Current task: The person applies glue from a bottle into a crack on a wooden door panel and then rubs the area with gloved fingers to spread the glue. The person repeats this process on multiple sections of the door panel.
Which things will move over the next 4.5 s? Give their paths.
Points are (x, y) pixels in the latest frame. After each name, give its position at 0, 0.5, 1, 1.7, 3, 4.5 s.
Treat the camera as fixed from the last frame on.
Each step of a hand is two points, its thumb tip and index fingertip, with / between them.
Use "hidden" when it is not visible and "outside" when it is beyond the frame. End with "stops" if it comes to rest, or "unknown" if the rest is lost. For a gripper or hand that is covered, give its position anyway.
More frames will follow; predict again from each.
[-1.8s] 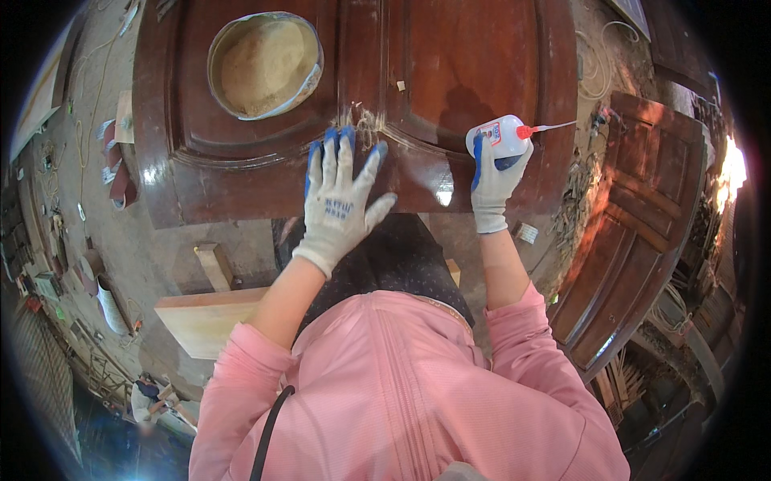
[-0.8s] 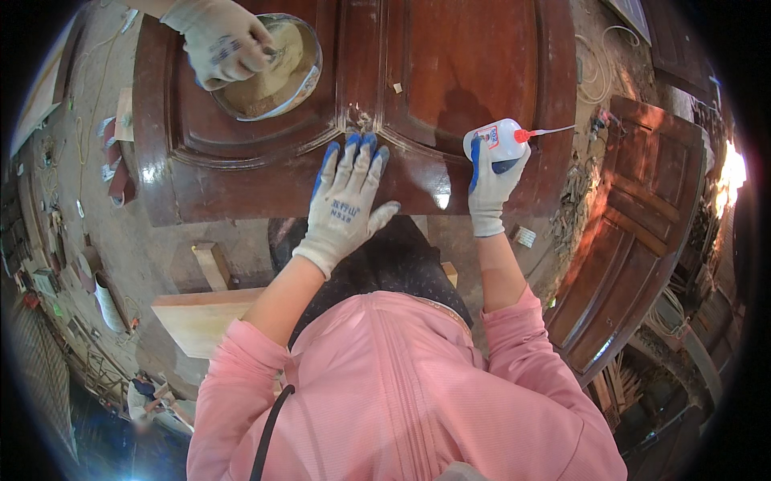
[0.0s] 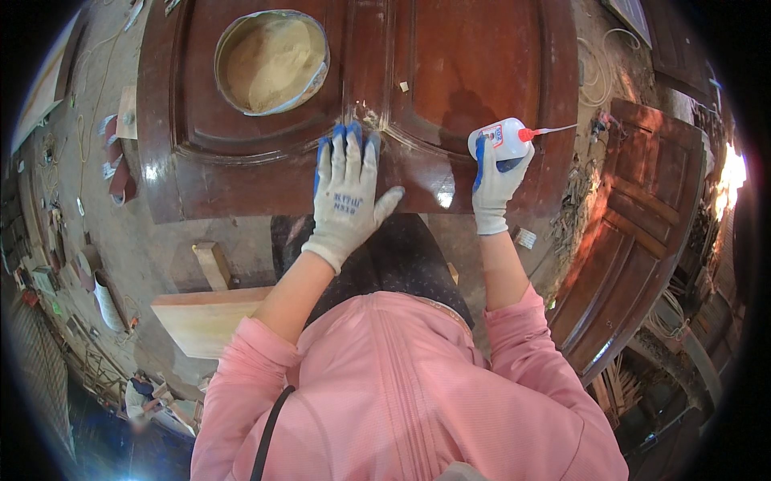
white glue bottle with red nozzle: (499, 139) (497, 143) (470, 155) stops
left hand: (399, 196)/(375, 139) (359, 164)/(331, 116) (365, 171)/(345, 123) (381, 171)/(340, 122) (409, 205)/(390, 149) (412, 184)/(397, 131)
right hand: (482, 140)/(513, 130) (478, 144)/(510, 130) (450, 163)/(483, 140) (450, 157)/(480, 137) stops

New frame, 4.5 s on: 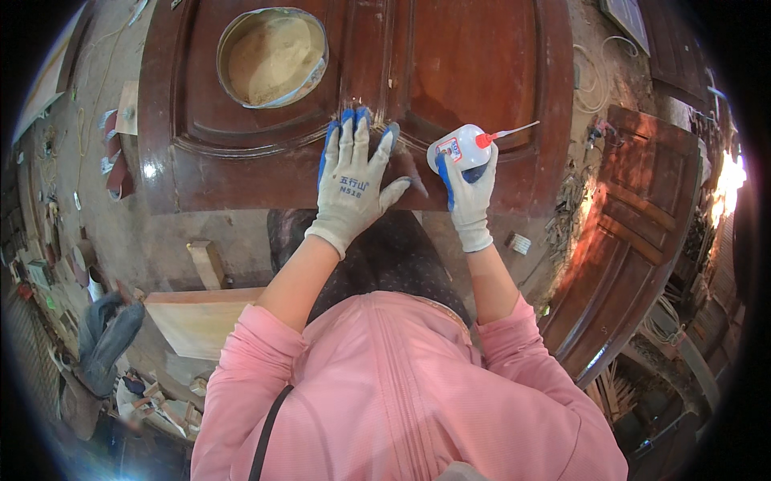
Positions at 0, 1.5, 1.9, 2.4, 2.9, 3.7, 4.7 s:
white glue bottle with red nozzle: (460, 150) (465, 152) (465, 171) (442, 175) (418, 185) (411, 182) (407, 183)
left hand: (403, 183)/(389, 130) (416, 196)/(415, 138) (354, 177)/(321, 127) (272, 155)/(241, 129) unknown
right hand: (440, 158)/(470, 135) (449, 157)/(476, 138) (443, 181)/(471, 153) (423, 195)/(445, 154) (406, 205)/(422, 168) (399, 200)/(417, 173) (395, 200)/(416, 172)

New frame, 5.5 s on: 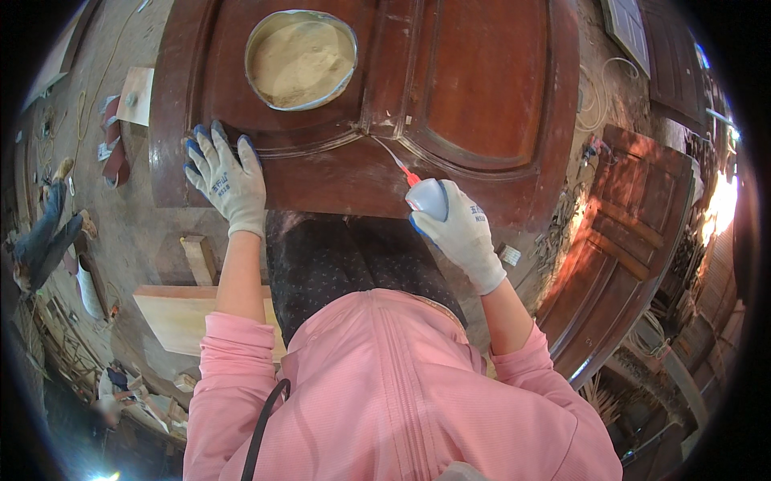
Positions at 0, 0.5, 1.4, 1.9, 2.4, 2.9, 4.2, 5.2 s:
white glue bottle with red nozzle: (428, 200) (435, 203) (444, 205) (447, 205) (497, 188) (509, 180) stops
left hand: (242, 141)/(211, 126) (241, 140)/(211, 126) (240, 140)/(209, 126) (241, 141)/(209, 127) (260, 116)/(248, 95) (315, 78)/(305, 65) (364, 171)/(363, 163) (352, 158)/(351, 152)
right hand: (415, 215)/(436, 193) (422, 217)/(443, 195) (431, 217)/(450, 197) (432, 217)/(452, 194) (487, 184)/(514, 176) (496, 168)/(526, 175) (485, 168)/(519, 177) (486, 163)/(518, 173)

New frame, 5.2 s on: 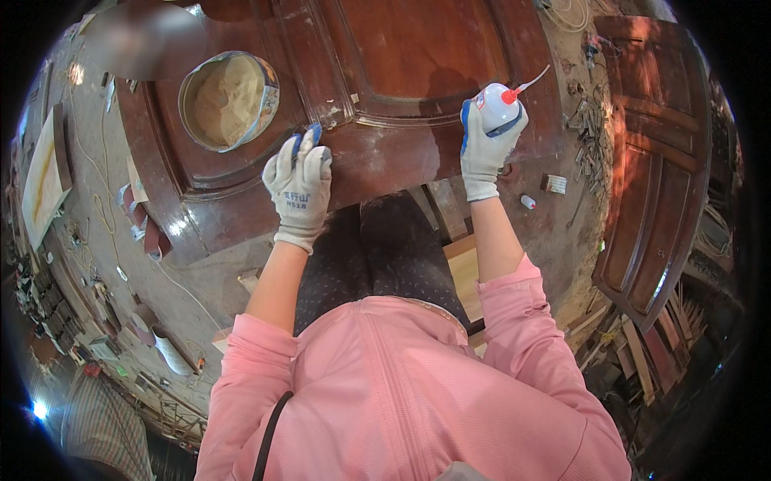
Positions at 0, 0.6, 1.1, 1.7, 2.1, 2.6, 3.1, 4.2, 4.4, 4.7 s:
white glue bottle with red nozzle: (494, 107) (496, 107) (495, 108) (495, 107) (497, 108) (497, 106) (501, 106) (497, 220) (502, 205) (512, 183)
round tin of tan powder: (229, 101) (229, 101) (229, 101) (229, 101) (229, 101) (229, 101) (229, 101) (336, 67) (389, 46) (403, 35)
left hand: (329, 154)/(324, 150) (322, 141)/(312, 130) (347, 122)/(342, 108) (367, 148)/(349, 112) (372, 155)/(350, 111) (415, 204)/(410, 154) (339, 176)/(297, 139) (300, 91)/(292, 71) (360, 64)/(346, 47) (376, 63)/(368, 47)
right hand: (465, 101)/(506, 97) (466, 102)/(509, 98) (465, 102)/(508, 98) (466, 101)/(508, 97) (465, 101)/(509, 97) (469, 102)/(508, 96) (474, 101)/(510, 95) (477, 217)/(508, 210) (481, 202)/(511, 193) (487, 183)/(521, 166)

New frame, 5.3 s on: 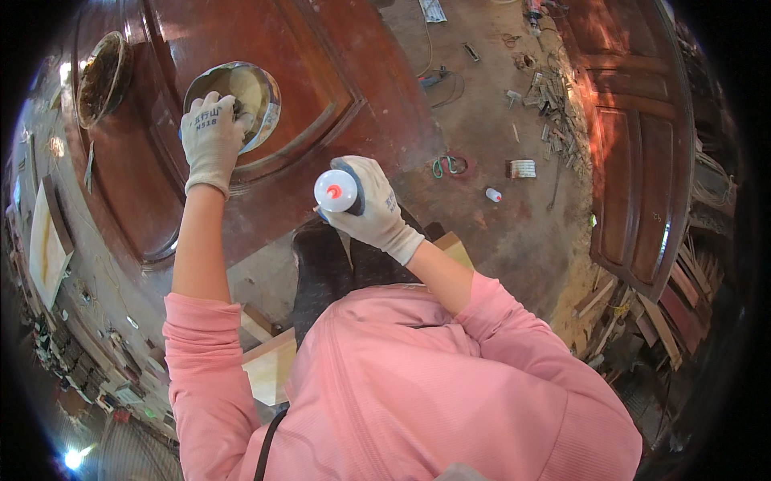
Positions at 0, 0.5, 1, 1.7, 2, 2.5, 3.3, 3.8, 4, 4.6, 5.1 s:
white glue bottle with red nozzle: (337, 192) (395, 171) (402, 106) (442, 91) (441, 89) (439, 88) (438, 87) (438, 88) (438, 89) (436, 90) (354, 17)
round tin of tan powder: (234, 106) (228, 113) (192, 39) (201, 33) stops
left hand: (241, 115)/(230, 107) (209, 111)/(200, 106) (169, 56)/(160, 66) (358, 114)/(351, 108) (358, 109)/(351, 103) (353, 104)/(341, 104) (349, 104)/(343, 108) (342, 112)/(342, 103) (341, 116)/(342, 104) (342, 119)/(347, 107) (350, 125)/(352, 107)
right hand: (327, 208)/(337, 162) (373, 185)/(397, 145) (378, 121)/(408, 87) (416, 96)/(455, 78) (415, 96)/(453, 79) (411, 94)/(451, 77) (404, 93)/(444, 76) (404, 95)/(444, 77) (404, 95)/(444, 77) (405, 96)/(445, 77) (341, 38)/(366, 2)

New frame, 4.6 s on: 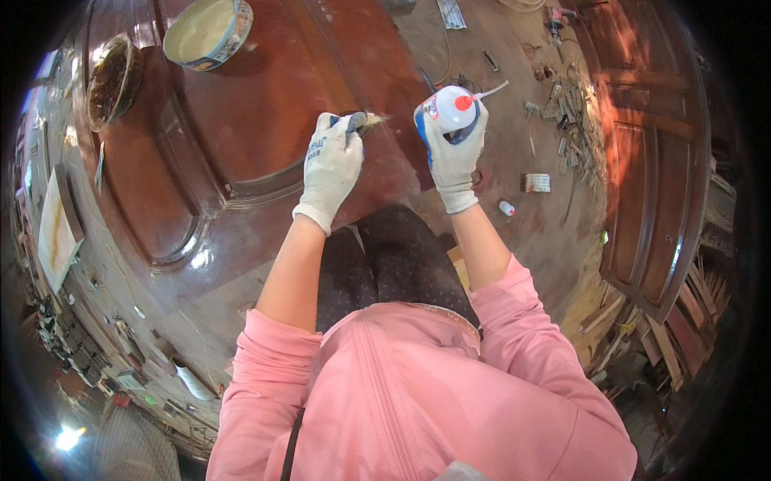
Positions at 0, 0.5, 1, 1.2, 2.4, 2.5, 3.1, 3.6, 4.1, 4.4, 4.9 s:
white glue bottle with red nozzle: (449, 111) (366, 29) (359, 28) stops
left hand: (352, 135)/(358, 122) (361, 141)/(363, 122) (365, 141)/(366, 124) (365, 141)/(366, 125) (363, 142)/(364, 123) (362, 142)/(363, 123) (366, 144)/(365, 123) (367, 141)/(364, 126) (362, 135)/(358, 120) (362, 134)/(362, 117) (366, 141)/(371, 119)
right hand: (418, 114)/(460, 95) (352, 49)/(379, 12) (391, 116)/(389, 85) (391, 142)/(384, 109) (393, 148)/(385, 116) (394, 152)/(384, 120) (395, 145)/(388, 109) (385, 147)/(381, 104) (410, 135)/(411, 99) (422, 138)/(427, 101) (422, 138)/(427, 102)

